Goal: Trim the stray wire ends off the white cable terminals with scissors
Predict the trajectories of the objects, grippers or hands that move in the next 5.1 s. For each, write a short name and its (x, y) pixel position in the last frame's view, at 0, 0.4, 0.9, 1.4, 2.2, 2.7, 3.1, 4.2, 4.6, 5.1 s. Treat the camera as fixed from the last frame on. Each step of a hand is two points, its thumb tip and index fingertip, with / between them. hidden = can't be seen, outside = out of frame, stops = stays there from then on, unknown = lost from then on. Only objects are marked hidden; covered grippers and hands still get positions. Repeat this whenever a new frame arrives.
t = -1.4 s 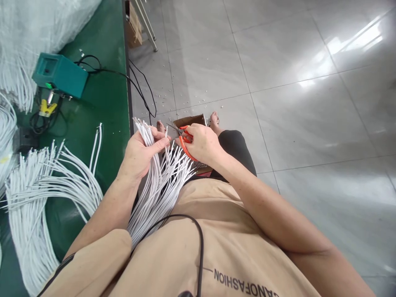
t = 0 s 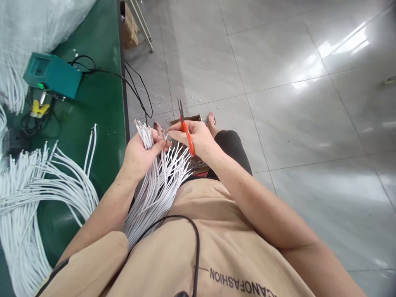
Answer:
orange-handled scissors: (186, 130) (187, 130) (186, 131) (169, 150) (159, 149) (169, 148) (177, 147) (185, 147) (182, 144) (182, 140)
left hand: (167, 141)/(158, 138) (169, 144)/(158, 138) (169, 142)/(160, 140) (166, 144)/(155, 137) (152, 135)/(147, 131) (152, 141)/(146, 136) (155, 148)/(151, 137) (171, 152)/(160, 146) stops
right hand: (172, 134)/(171, 135) (172, 135)/(169, 135) (170, 134)/(170, 138) (165, 144)/(167, 147) (156, 150)/(155, 148) unknown

